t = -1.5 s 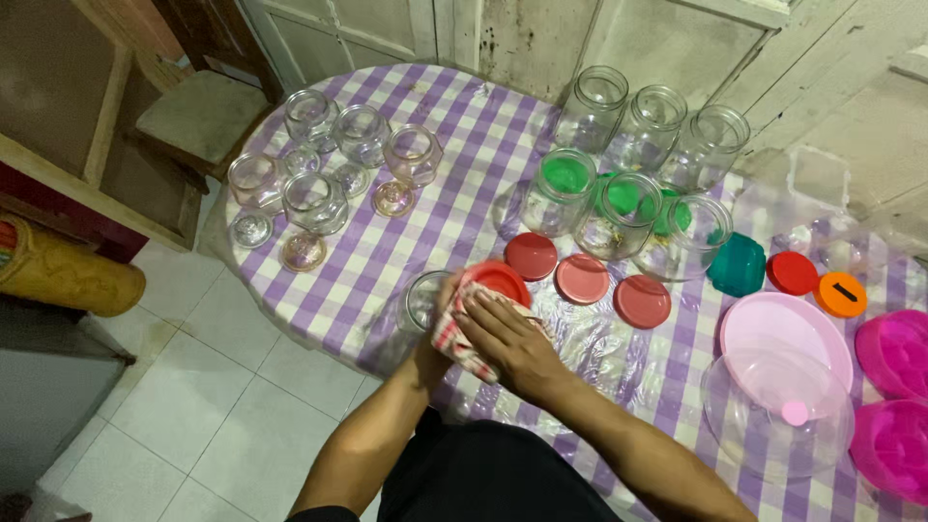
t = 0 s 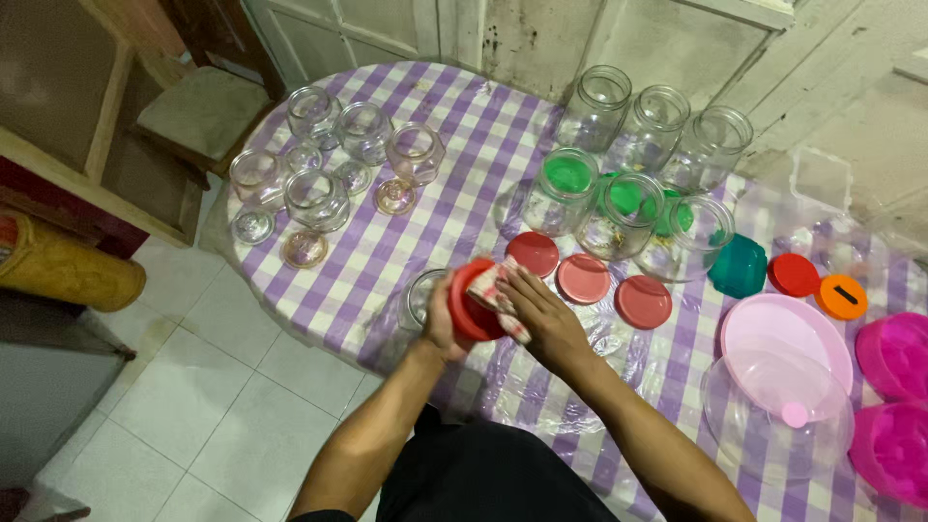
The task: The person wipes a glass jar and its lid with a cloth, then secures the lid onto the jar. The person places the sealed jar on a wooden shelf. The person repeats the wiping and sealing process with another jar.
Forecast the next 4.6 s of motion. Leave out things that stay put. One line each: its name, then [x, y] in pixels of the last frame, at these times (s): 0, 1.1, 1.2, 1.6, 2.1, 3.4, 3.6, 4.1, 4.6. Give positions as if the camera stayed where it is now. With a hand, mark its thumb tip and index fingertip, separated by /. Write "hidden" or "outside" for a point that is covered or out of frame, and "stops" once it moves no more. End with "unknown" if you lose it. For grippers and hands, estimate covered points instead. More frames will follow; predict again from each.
red round jar lid: [476, 302] [491, 316] [485, 286] [484, 308] hidden [489, 342] [487, 343] [463, 321] [466, 316]
red and white checked cloth: [499, 297] [500, 298] [485, 306] [500, 292] [484, 293] [466, 305] [480, 316] [502, 328] [502, 326]
left hand: [453, 273]/[489, 263] [465, 280]/[499, 264] [455, 276]/[499, 265] [454, 276]/[488, 258] [493, 307]/[506, 283] [459, 293]/[504, 289] [454, 290]/[501, 289] [444, 288]/[493, 285] [445, 282]/[491, 276]
right hand: [504, 321]/[499, 286] [511, 318]/[503, 277] [490, 329]/[491, 293] [510, 314]/[514, 263] [487, 311]/[492, 270] [485, 325]/[461, 292] [493, 331]/[471, 301] [518, 341]/[494, 312] [513, 345]/[492, 314]

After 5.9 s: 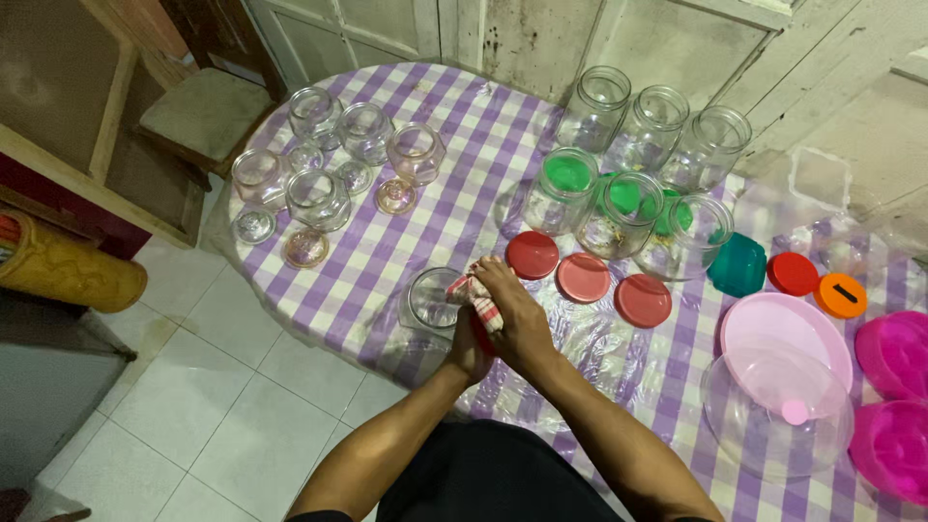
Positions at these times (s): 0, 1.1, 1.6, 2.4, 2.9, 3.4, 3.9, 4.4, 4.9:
red round jar lid: [481, 331] [479, 310] [487, 323] [435, 302] [441, 292] [437, 298] stops
red and white checked cloth: [477, 297] [513, 306] [526, 294] [527, 365] stops
clear glass jar: [432, 302] [432, 302] [432, 302] [432, 302] [432, 302] [418, 315] [423, 313] hidden hidden
left hand: [465, 294]/[492, 281] [454, 292]/[476, 268] [452, 302]/[484, 285] [391, 279]/[433, 260] [394, 278]/[409, 260] [441, 342]/[422, 277] [462, 330]/[433, 268] [467, 332]/[432, 273] [469, 334]/[429, 276]
right hand: [477, 313]/[479, 270] [502, 320]/[508, 286] [522, 314]/[526, 281] [485, 332]/[496, 269] [450, 339]/[425, 258] [449, 342]/[415, 269] [443, 340]/[423, 265] [432, 338]/[448, 255] [425, 319]/[453, 258]

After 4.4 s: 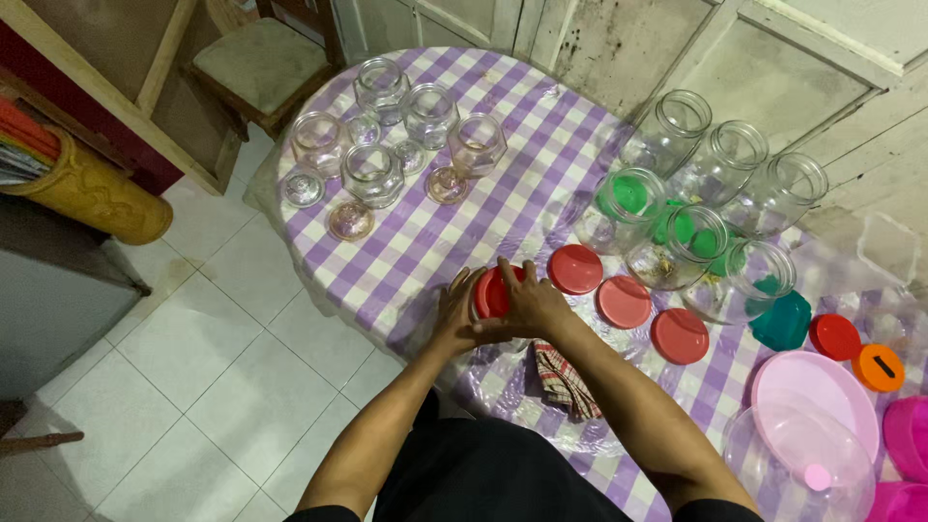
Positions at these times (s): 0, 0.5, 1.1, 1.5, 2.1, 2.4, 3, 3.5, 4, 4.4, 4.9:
right hand: [479, 338]/[503, 257] [473, 319]/[507, 260] [475, 319]/[509, 263] [486, 341]/[472, 270] [489, 345]/[471, 271] [478, 331]/[498, 269] [476, 327]/[507, 268] [488, 339]/[492, 267] [492, 347]/[480, 269] [478, 326]/[512, 261] [474, 318]/[516, 273]

